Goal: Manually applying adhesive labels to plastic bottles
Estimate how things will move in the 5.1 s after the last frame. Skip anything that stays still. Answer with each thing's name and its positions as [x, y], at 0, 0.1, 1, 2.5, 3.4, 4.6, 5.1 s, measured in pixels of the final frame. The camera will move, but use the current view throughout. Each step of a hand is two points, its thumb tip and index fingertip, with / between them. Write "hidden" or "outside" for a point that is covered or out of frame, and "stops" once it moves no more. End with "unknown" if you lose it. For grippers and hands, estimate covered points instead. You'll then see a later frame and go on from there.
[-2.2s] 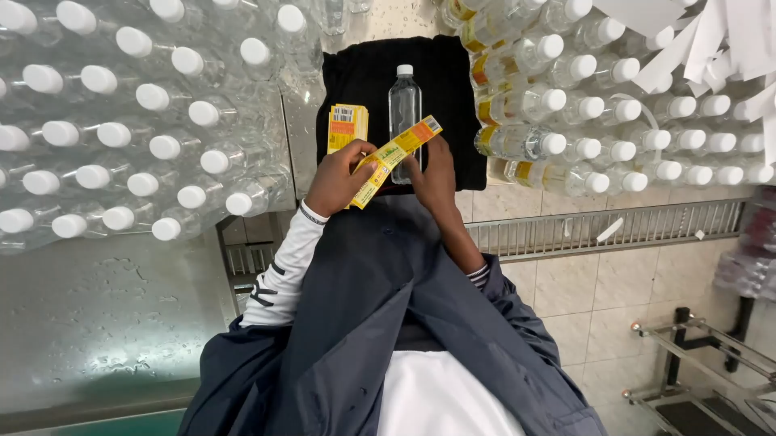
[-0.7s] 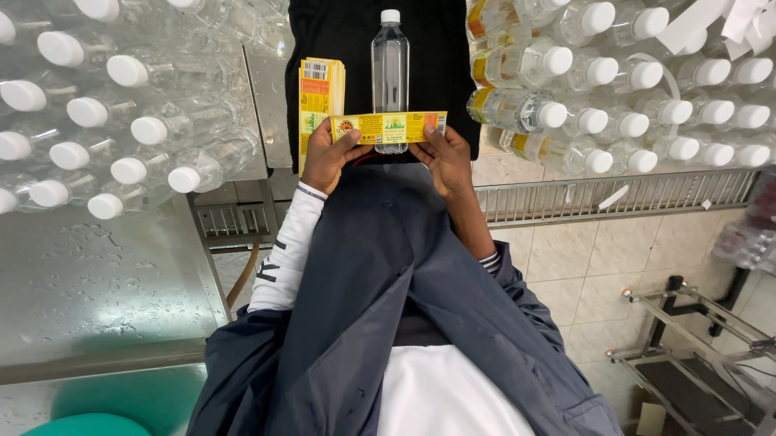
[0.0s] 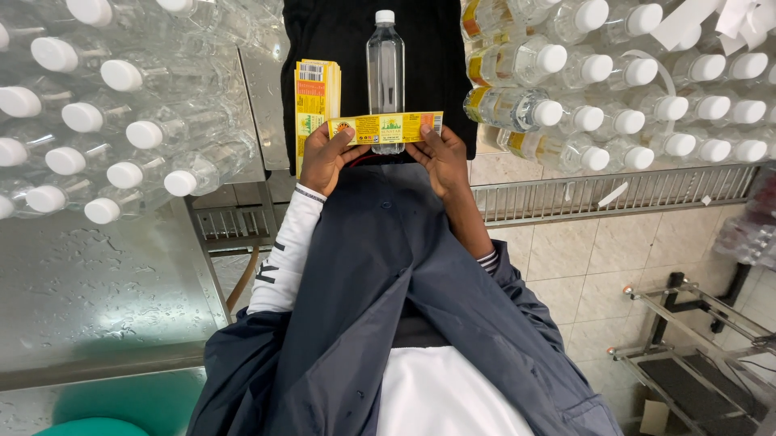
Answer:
clear plastic bottle with white cap: [386, 82] [386, 82] [386, 82] [386, 82] [408, 73] [393, 102] [451, 207]
yellow adhesive label: [387, 128] [386, 128] [386, 127] [366, 126] [354, 113] [412, 164] [445, 241]
left hand: [352, 128]/[351, 122] [352, 127]/[351, 123] [353, 127]/[348, 123] [350, 126]/[352, 121] [384, 180]/[369, 138] [419, 78]/[395, 56] [469, 264]/[499, 208]
right hand: [423, 124]/[420, 126] [423, 124]/[420, 126] [421, 123]/[418, 127] [382, 112]/[374, 123] [390, 71]/[419, 43] [386, 155]/[437, 111] [406, 247]/[422, 185]

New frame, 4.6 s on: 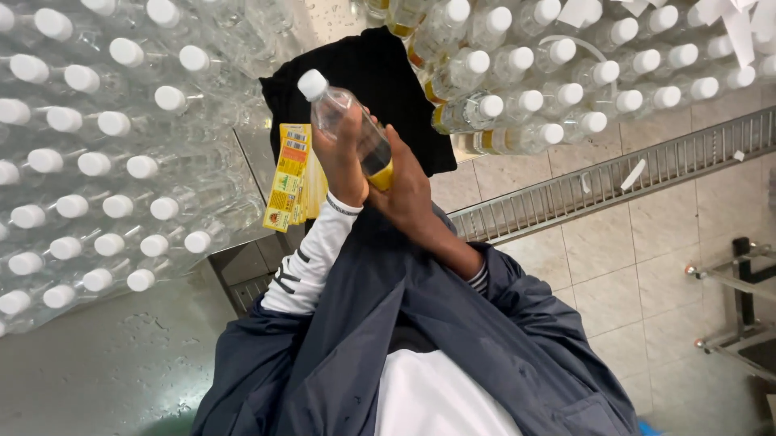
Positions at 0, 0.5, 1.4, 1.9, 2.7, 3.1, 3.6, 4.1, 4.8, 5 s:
clear plastic bottle with white cap: [349, 130] [419, 201] [482, 146] [473, 143] stops
yellow adhesive label: [381, 177] [422, 233] [462, 142] [451, 146] stops
stack of yellow labels: [295, 176] [295, 176] [295, 176] [295, 176] [289, 180] [283, 188] [290, 176] stops
clear plastic bottle with white cap: hidden hidden hidden hidden [206, 230] [206, 230] [206, 230] [206, 230] [224, 224] [240, 239]
left hand: [358, 103]/[341, 93] [432, 240]/[453, 188] [489, 168]/[496, 148] [411, 171]/[407, 143] [354, 209]/[339, 173] [348, 211]/[328, 179] [310, 189]/[273, 169] [306, 198]/[273, 188] [248, 207]/[202, 239] [265, 224]/[211, 247]
right hand: [359, 177]/[388, 127] [396, 251]/[395, 193] [460, 162]/[486, 149] [451, 153]/[481, 145] [278, 115]/[265, 100] [271, 131]/[262, 109] [317, 148]/[307, 134] [318, 149]/[308, 133] [329, 193]/[319, 169] [332, 189]/[323, 161]

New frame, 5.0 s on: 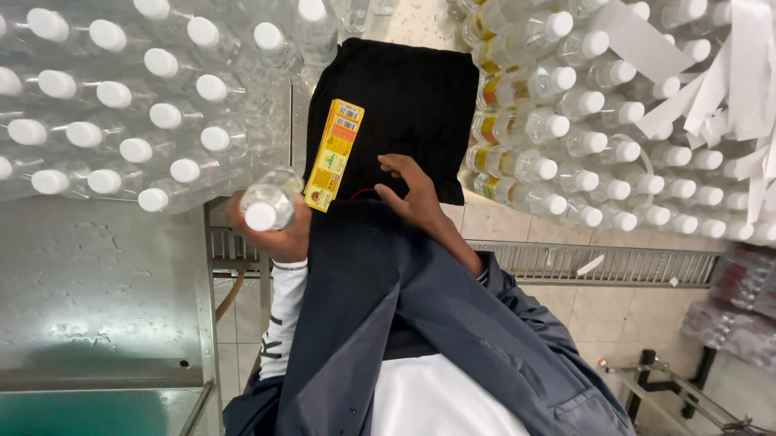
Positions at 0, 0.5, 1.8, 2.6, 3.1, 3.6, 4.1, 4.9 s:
clear plastic bottle with white cap: [272, 199] [432, 108] stops
yellow adhesive label: hidden hidden [332, 138] [370, 113] [361, 121] [358, 120] [391, 189] [369, 142]
left hand: [299, 193]/[239, 195] [410, 171]/[389, 140] [333, 153]/[327, 152] [383, 157]/[381, 159] [404, 170]/[398, 168] [404, 165]/[397, 160] [369, 191]/[368, 190] [370, 185]/[367, 180]
right hand: [377, 185]/[381, 157] [413, 136]/[451, 113] [378, 165]/[384, 146] [399, 185]/[421, 149] [396, 177]/[400, 150] [421, 173]/[420, 162] [499, 148]/[486, 147] outside

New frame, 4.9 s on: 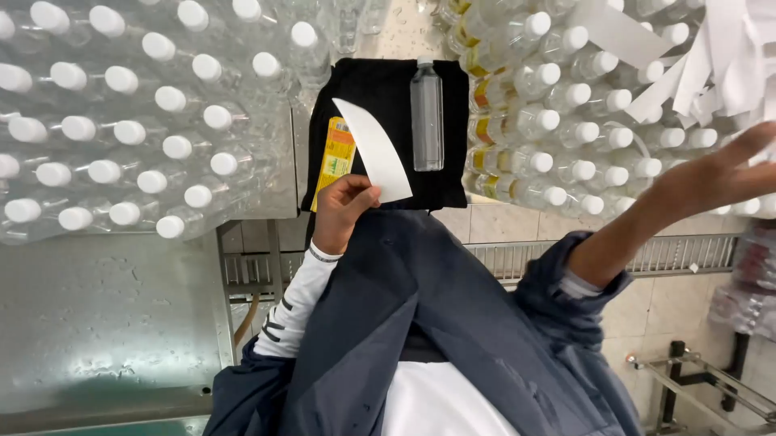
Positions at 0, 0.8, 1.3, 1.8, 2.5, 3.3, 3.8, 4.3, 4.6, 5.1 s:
clear plastic bottle with white cap: [427, 116] [427, 116] [427, 116] [427, 116] [427, 116] [427, 116] [427, 116] [414, 115] [402, 116] [402, 116]
yellow adhesive label: [375, 149] [473, 168] [536, 219] [598, 236] [483, 178] [435, 184] [415, 148] [391, 143] [398, 143] [405, 150]
white backing paper strip: hidden [468, 172] [628, 130] hidden hidden hidden hidden hidden hidden hidden
left hand: [378, 189]/[375, 186] [426, 201]/[433, 195] [672, 64]/[656, 77] unknown
right hand: [772, 126]/outside [435, 205]/[434, 205] [499, 266]/[499, 252] [576, 259]/[564, 242] [564, 204]/[493, 201] [450, 167]/[456, 159] [462, 141]/[466, 145] [435, 140]/[438, 141] [449, 137]/[452, 140] [451, 153]/[451, 155]

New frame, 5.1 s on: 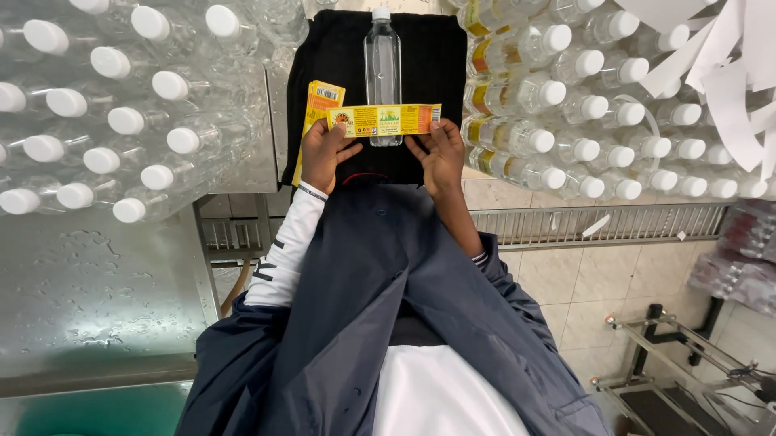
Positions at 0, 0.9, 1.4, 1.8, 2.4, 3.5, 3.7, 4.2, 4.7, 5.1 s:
clear plastic bottle with white cap: [383, 78] [383, 78] [383, 78] [383, 78] [383, 78] [385, 78] [395, 88] [435, 85] [434, 110] [357, 78]
yellow adhesive label: [384, 120] [385, 119] [385, 119] [384, 119] [386, 119] [371, 121] [368, 126] [380, 119] [390, 153] [389, 144]
left hand: [346, 123]/[345, 123] [344, 123]/[344, 120] [345, 121]/[345, 119] [344, 121]/[345, 121] [347, 125]/[344, 126] [336, 123]/[338, 121] [311, 131]/[297, 118] [411, 143]/[371, 96] [315, 124]/[353, 94] [395, 115]/[352, 71]
right hand: [435, 122]/[435, 124] [435, 121]/[436, 122] [434, 121]/[436, 123] [434, 120]/[434, 123] [436, 118]/[433, 122] [359, 67]/[401, 35] [375, 70]/[414, 49] [418, 86]/[491, 61] [453, 113]/[454, 67] [400, 139]/[434, 90]

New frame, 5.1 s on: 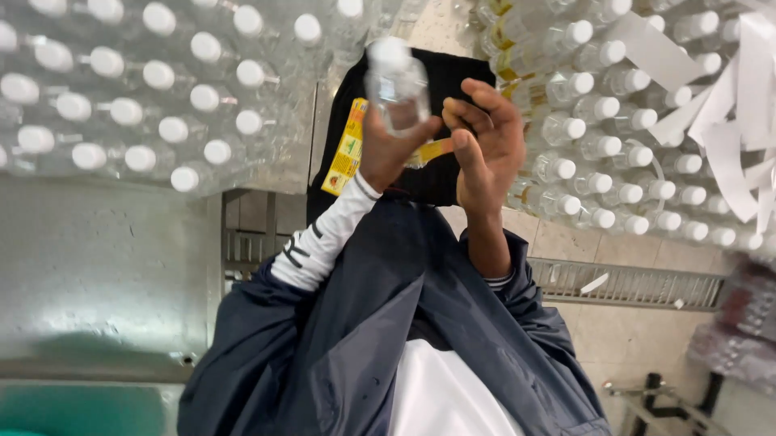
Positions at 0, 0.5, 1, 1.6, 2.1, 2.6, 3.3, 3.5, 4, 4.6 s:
stack of yellow labels: [347, 149] [347, 149] [347, 149] [347, 149] [347, 149] [347, 149] [351, 145] [352, 144] [355, 141] [354, 132]
clear plastic bottle with white cap: [400, 97] [401, 125] [424, 130] [423, 138] [434, 128] [518, 172] outside outside [490, 7] [490, 7]
yellow adhesive label: [427, 151] [427, 163] [446, 175] [443, 184] [437, 186] [460, 112] [483, 35] [479, 33] [466, 29] [466, 29]
left hand: [436, 125]/[402, 86] [405, 138]/[409, 113] [374, 118]/[404, 81] [395, 152]/[425, 111] [402, 127]/[431, 95] [494, 198]/[498, 151] [505, 24]/outside [506, 30]/outside [380, 175]/[375, 157] [356, 166]/[352, 154]
right hand: [450, 133]/[482, 97] [406, 177]/[440, 129] [418, 183]/[460, 144] [420, 197]/[429, 165] [436, 205]/[435, 155] [480, 197]/[474, 184] [477, 200]/[473, 190] [473, 189]/[469, 176] [391, 110]/[401, 83] [383, 108]/[412, 82]

